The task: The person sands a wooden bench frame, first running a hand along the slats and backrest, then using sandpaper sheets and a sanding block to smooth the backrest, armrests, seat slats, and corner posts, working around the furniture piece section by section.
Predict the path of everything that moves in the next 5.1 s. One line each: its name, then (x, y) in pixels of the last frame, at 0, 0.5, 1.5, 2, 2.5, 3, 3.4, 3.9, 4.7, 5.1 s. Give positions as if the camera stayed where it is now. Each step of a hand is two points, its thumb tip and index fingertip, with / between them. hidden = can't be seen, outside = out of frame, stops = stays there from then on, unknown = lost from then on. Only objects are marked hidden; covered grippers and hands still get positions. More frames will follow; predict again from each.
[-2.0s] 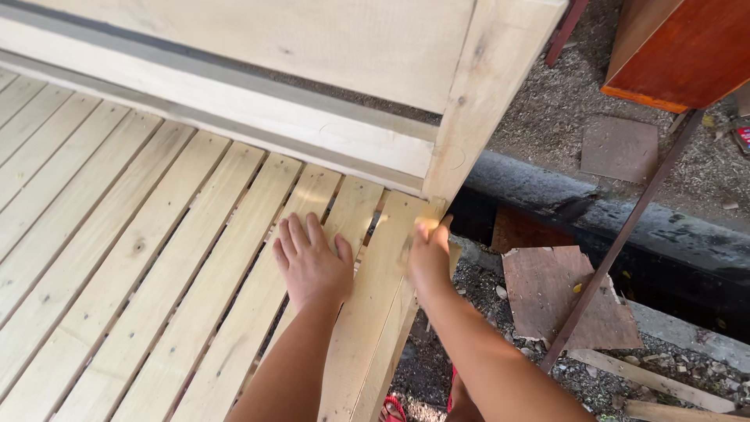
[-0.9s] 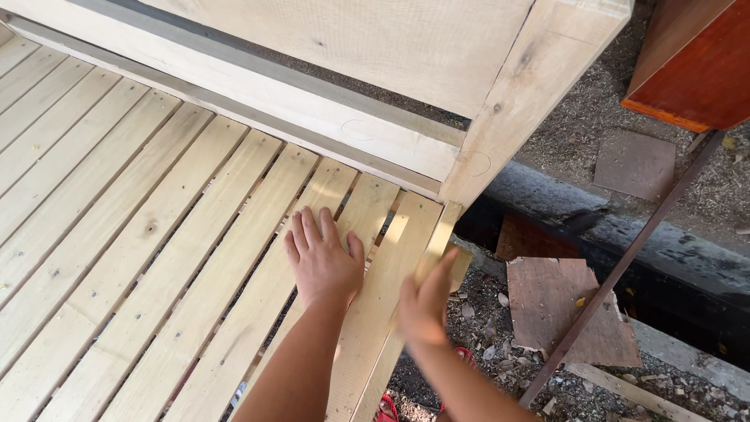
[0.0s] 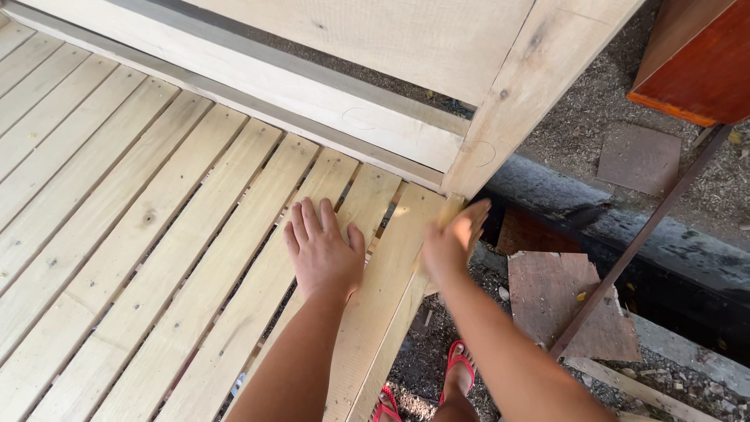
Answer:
worn sandpaper sheet, tan back and dark grit: (437, 231) (438, 229) (435, 225) (429, 240) (425, 251) (425, 256) (395, 326) (392, 342) (449, 229) (399, 350)
left hand: (351, 225)/(322, 201) (350, 227)/(320, 202) (344, 225)/(314, 200) (343, 228)/(314, 200) (344, 227)/(314, 201) (343, 228)/(313, 201) (343, 229)/(311, 202) (343, 230)/(313, 202) (442, 274)/(446, 251) (405, 404)/(376, 389)
right hand: (435, 223)/(488, 202) (438, 218)/(489, 197) (442, 210)/(478, 202) (441, 213)/(475, 208) (434, 223)/(475, 213) (436, 227)/(476, 216) (406, 297)/(440, 275) (400, 297)/(445, 271) (479, 221)/(466, 218) (470, 262)/(459, 256)

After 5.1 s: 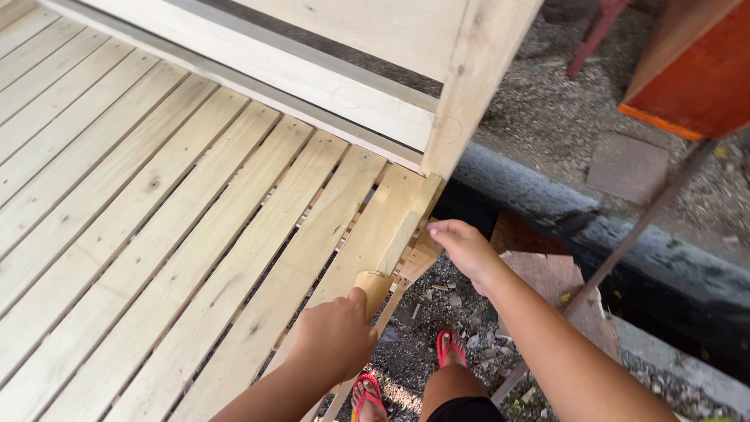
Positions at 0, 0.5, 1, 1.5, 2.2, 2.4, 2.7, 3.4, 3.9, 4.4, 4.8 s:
worn sandpaper sheet, tan back and dark grit: (370, 290) (417, 190) (325, 310) (383, 196) (335, 285) (378, 210) (323, 308) (348, 264) (330, 290) (271, 389) (371, 234)
left hand: (372, 328)/(351, 318) (430, 199)/(410, 200) (324, 344)/(317, 300) (438, 182)/(397, 161) (369, 287)/(333, 291) (415, 209)/(382, 187) (354, 315)/(317, 301) (386, 275)/(364, 255) (374, 283)/(335, 280) (311, 379)/(258, 371) (403, 250)/(356, 230)
right hand: (434, 232)/(428, 230) (450, 208)/(442, 208) (412, 200)/(405, 207) (421, 181)/(411, 185) (383, 188)/(361, 174) (386, 169)/(364, 159) (382, 189)/(368, 171) (382, 193)/(368, 178) (380, 197)/(365, 179) stops

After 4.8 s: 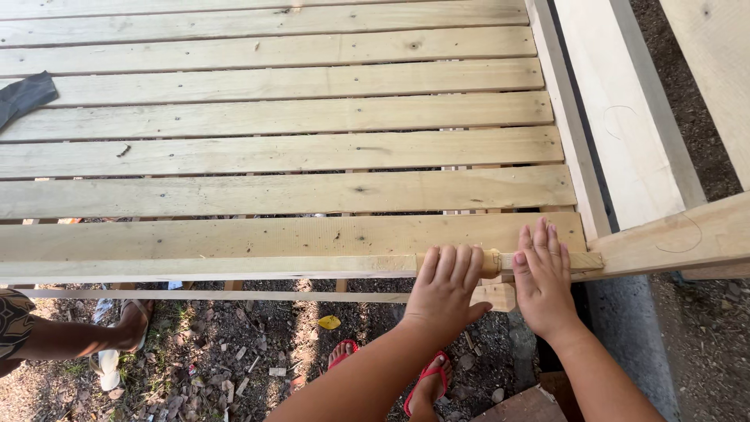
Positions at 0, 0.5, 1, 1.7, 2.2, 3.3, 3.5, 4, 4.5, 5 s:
worn sandpaper sheet, tan back and dark grit: (475, 264) (426, 264) (377, 265) (457, 259) (297, 265) (440, 271) (537, 261) (279, 273) (549, 264) (313, 282)
left hand: (482, 304)/(469, 247) (457, 311)/(431, 257) (405, 314)/(373, 252) (482, 318)/(459, 245) (323, 306)/(296, 246) (470, 326)/(462, 254) (574, 327)/(580, 254) (317, 306)/(288, 245) (540, 307)/(567, 257) (321, 290)/(327, 262)
right hand: (518, 255)/(527, 224) (514, 259)/(527, 226) (513, 258)/(525, 224) (514, 256)/(525, 223) (562, 265)/(543, 231) (615, 331)/(587, 293) (614, 332)/(602, 290) (499, 310)/(525, 262) (560, 308)/(575, 268) (546, 323)/(563, 282)

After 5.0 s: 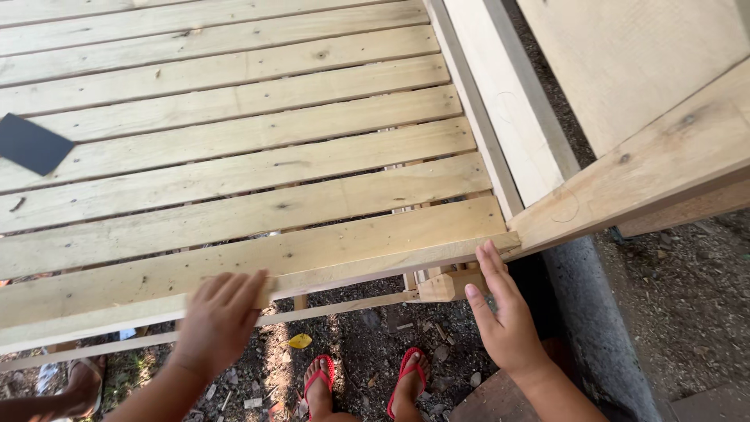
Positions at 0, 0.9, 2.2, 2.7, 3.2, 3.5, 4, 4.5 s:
worn sandpaper sheet, tan back and dark grit: (252, 292) (458, 244) (179, 300) (411, 258) (227, 300) (434, 261) (223, 302) (406, 269)
left hand: (262, 298)/(264, 269) (486, 263)/(492, 233) (238, 292)/(237, 276) (456, 264)/(455, 237) (268, 304)/(269, 280) (477, 274)/(474, 241) (259, 303)/(266, 296) (437, 281)/(439, 252)
right hand: (470, 288)/(481, 249) (511, 283)/(527, 242) (443, 266)/(446, 231) (474, 268)/(478, 232) (477, 277)/(480, 243) (508, 288)/(511, 251) (463, 276)/(466, 239) (509, 295)/(511, 255)

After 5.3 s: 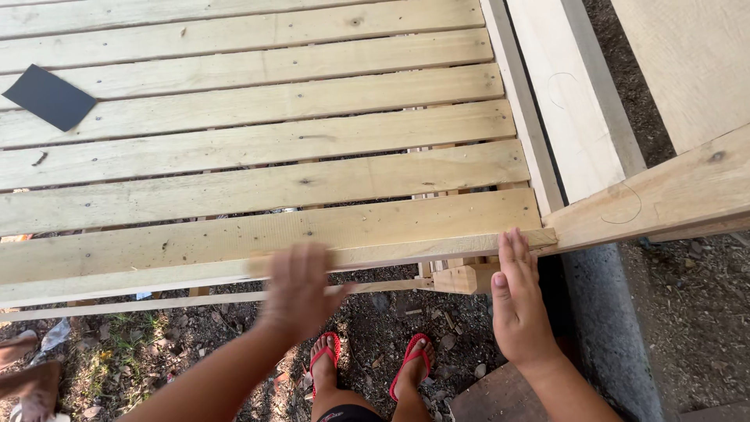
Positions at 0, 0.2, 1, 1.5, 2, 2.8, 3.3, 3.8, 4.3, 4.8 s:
worn sandpaper sheet, tan back and dark grit: (287, 261) (431, 246) (269, 256) (376, 239) (439, 226) (232, 167) stops
flat new sandpaper sheet, yellow back and black grit: (49, 97) (49, 97) (49, 97) (49, 97) (49, 97) (40, 98) (114, 71) (366, 260) (474, 257) outside
left hand: (348, 282)/(319, 266) (491, 276)/(472, 229) (344, 304)/(329, 236) (403, 293)/(428, 238) (477, 268)/(494, 225) (74, 103)/outside (158, 93)/(157, 87) (363, 287)/(411, 252) (468, 287)/(512, 248) (740, 284)/outside
right hand: (499, 274)/(505, 233) (522, 278)/(525, 234) (507, 261)/(514, 221) (520, 266)/(524, 226) (492, 249)/(499, 211) (291, 201)/(325, 166) (267, 216)/(307, 177) (423, 289)/(466, 274) (572, 314)/(619, 298) outside

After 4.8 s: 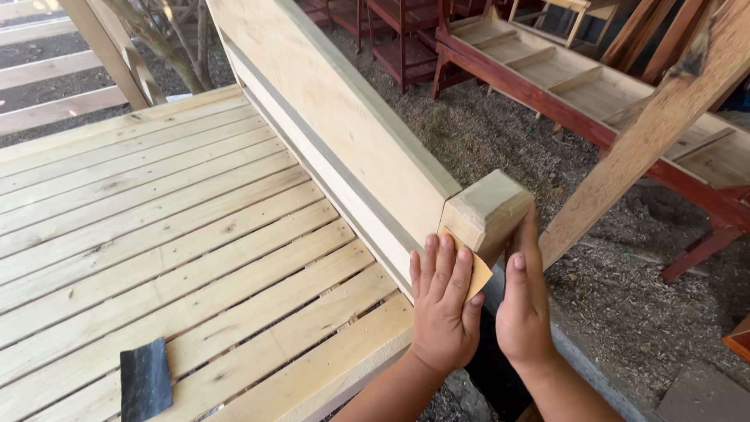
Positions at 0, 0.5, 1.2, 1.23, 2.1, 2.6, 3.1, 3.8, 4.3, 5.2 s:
flat new sandpaper sheet, yellow back and black grit: (466, 265) (457, 243) (436, 347) (480, 353) (462, 171) (413, 194) (461, 180) (436, 191) (466, 174) (482, 236)
left hand: (481, 284)/(468, 237) (469, 282)/(460, 240) (471, 302)/(472, 332) (478, 306)/(470, 333) (461, 173)/(426, 178) (461, 173)/(424, 182) (460, 173)/(421, 184) (457, 169)/(419, 183) stops
right hand: (521, 254)/(526, 204) (517, 274)/(524, 227) (473, 388)/(501, 332) (491, 390)/(511, 335) (478, 209)/(498, 177) (460, 237)/(480, 188) (494, 229)/(500, 188) (479, 243)/(490, 196) (498, 221)/(514, 182) (516, 263)/(522, 227)

